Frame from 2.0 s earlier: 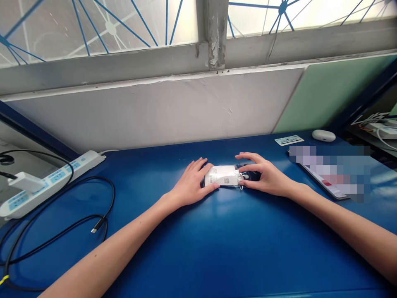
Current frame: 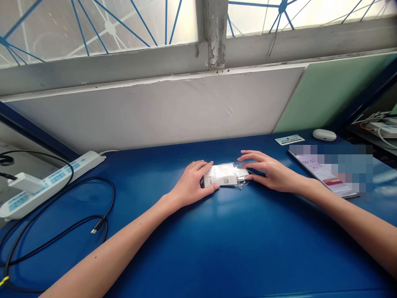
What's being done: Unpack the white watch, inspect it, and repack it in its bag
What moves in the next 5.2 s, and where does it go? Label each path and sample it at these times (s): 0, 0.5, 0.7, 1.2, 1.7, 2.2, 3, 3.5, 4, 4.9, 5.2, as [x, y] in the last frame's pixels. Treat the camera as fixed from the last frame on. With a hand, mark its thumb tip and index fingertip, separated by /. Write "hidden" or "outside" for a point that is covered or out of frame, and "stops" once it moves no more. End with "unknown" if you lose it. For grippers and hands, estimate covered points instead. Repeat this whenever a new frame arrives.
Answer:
white wristwatch: [239, 175] [238, 174] [238, 174] [241, 176] [242, 177] [243, 178] [247, 177] [248, 171] [249, 157] [239, 141] [228, 150]
left hand: [218, 187]/[214, 163] [212, 175]/[216, 164] [207, 168]/[213, 169] [202, 164]/[203, 175] [197, 162]/[204, 163] [219, 181]/[214, 160] [223, 192]/[219, 169] [222, 189]/[218, 170] [222, 189]/[218, 166] [235, 159]/[238, 170] [236, 159]/[242, 171]
right hand: [246, 177]/[239, 173] [241, 181]/[233, 168] [240, 182]/[232, 171] [240, 184]/[238, 175] [241, 186]/[236, 175] [242, 187]/[238, 176] [244, 185]/[240, 176] [249, 176]/[243, 170] [251, 161]/[247, 157] [224, 143]/[231, 140] [220, 137]/[217, 141]

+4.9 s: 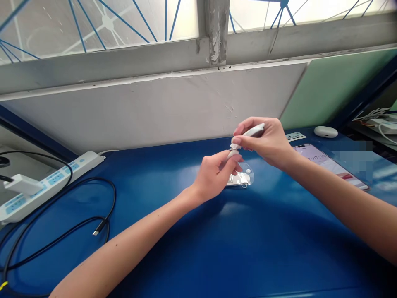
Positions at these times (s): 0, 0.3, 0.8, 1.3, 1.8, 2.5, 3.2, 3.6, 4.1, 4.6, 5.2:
white wristwatch: [244, 137] [233, 147] [233, 153] [230, 152] [231, 153] [230, 154] [231, 155] [235, 146] [230, 155] [232, 158] [231, 142]
left hand: [239, 156]/[243, 167] [241, 156]/[246, 168] [244, 162]/[251, 168] [241, 159]/[250, 166] [239, 163]/[251, 174] [236, 163]/[248, 174] [236, 165]/[248, 179] [234, 160]/[242, 164] [240, 163]/[245, 172] [242, 169]/[250, 177] [243, 164]/[240, 159]
right hand: [229, 140]/[235, 137] [224, 134]/[221, 138] [221, 136]/[212, 140] [221, 136]/[213, 137] [224, 134]/[213, 138] [231, 127]/[211, 139] [231, 132]/[210, 142] [232, 126]/[229, 128] [220, 144]/[211, 145] [221, 148]/[209, 142] [230, 130]/[227, 127]

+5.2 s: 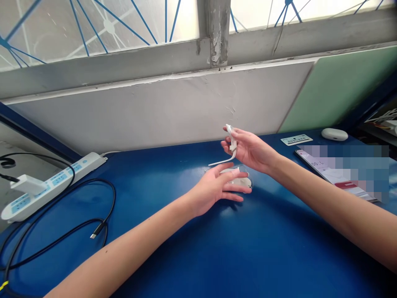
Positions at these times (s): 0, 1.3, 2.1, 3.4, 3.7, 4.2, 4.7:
white wristwatch: [232, 146] [231, 163] [234, 166] [233, 161] [227, 154] [228, 163] [245, 172]
left hand: [244, 170]/[241, 163] [251, 177]/[253, 181] [250, 176]/[256, 186] [241, 169]/[252, 184] [235, 162]/[241, 171] [225, 166]/[231, 163] [233, 192]/[234, 173]
right hand: [231, 133]/[228, 130] [221, 145]/[212, 149] [220, 153]/[210, 146] [238, 120]/[210, 140] [229, 127]/[213, 140] [236, 170]/[224, 160] [257, 177]/[247, 169]

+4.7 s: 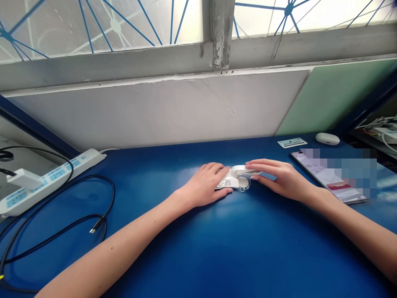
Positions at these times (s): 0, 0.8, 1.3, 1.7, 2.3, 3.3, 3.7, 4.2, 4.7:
white wristwatch: [243, 171] [244, 177] [240, 176] [239, 176] [235, 177] [236, 177] [236, 177] [236, 177] hidden
right hand: [255, 177]/[245, 168] [254, 181]/[240, 176] [252, 180]/[242, 178] [254, 179]/[245, 176] [247, 191]/[235, 179] [254, 175]/[248, 174] [252, 174]/[250, 175] [247, 183]/[240, 172] [247, 185]/[237, 175]

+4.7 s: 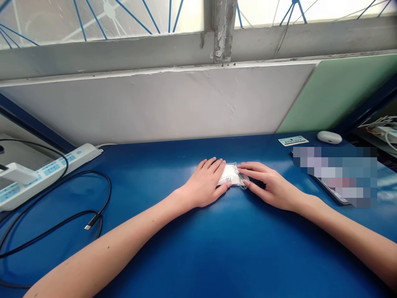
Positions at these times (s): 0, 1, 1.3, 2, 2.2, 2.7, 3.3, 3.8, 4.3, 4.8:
clear plastic bag with white label: [230, 175] [228, 175] [228, 176] [232, 176] [232, 176] [235, 181] [242, 182] [239, 183] [238, 180] [238, 179]
left hand: [231, 184]/[226, 164] [232, 187]/[227, 164] [232, 187]/[227, 164] [234, 188]/[233, 166] [234, 189]/[234, 166] [235, 192]/[239, 172] [237, 201]/[234, 154] [237, 201]/[232, 164] [234, 193]/[226, 169] [235, 193]/[226, 164]
right hand: [245, 183]/[236, 173] [237, 204]/[231, 169] [234, 204]/[231, 170] [250, 174]/[237, 164] [251, 177]/[238, 170] [249, 179]/[237, 175] [252, 163]/[246, 165] [245, 190]/[237, 164] [245, 195]/[238, 161] [247, 195]/[239, 160]

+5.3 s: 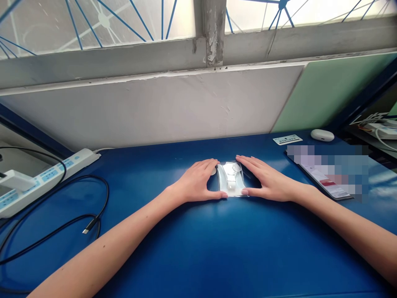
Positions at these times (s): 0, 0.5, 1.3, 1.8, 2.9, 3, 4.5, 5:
left hand: [228, 198]/[222, 164] [223, 197]/[220, 163] [221, 197]/[218, 163] [222, 198]/[217, 162] [222, 199]/[220, 162] [222, 199]/[220, 162] [215, 183]/[211, 164] [217, 194]/[212, 166]
right hand: [243, 192]/[236, 158] [239, 187]/[234, 161] [236, 175]/[230, 161] [236, 179]/[231, 161] [240, 182]/[234, 163] [241, 178]/[235, 164] [242, 187]/[234, 164] [243, 186]/[234, 162]

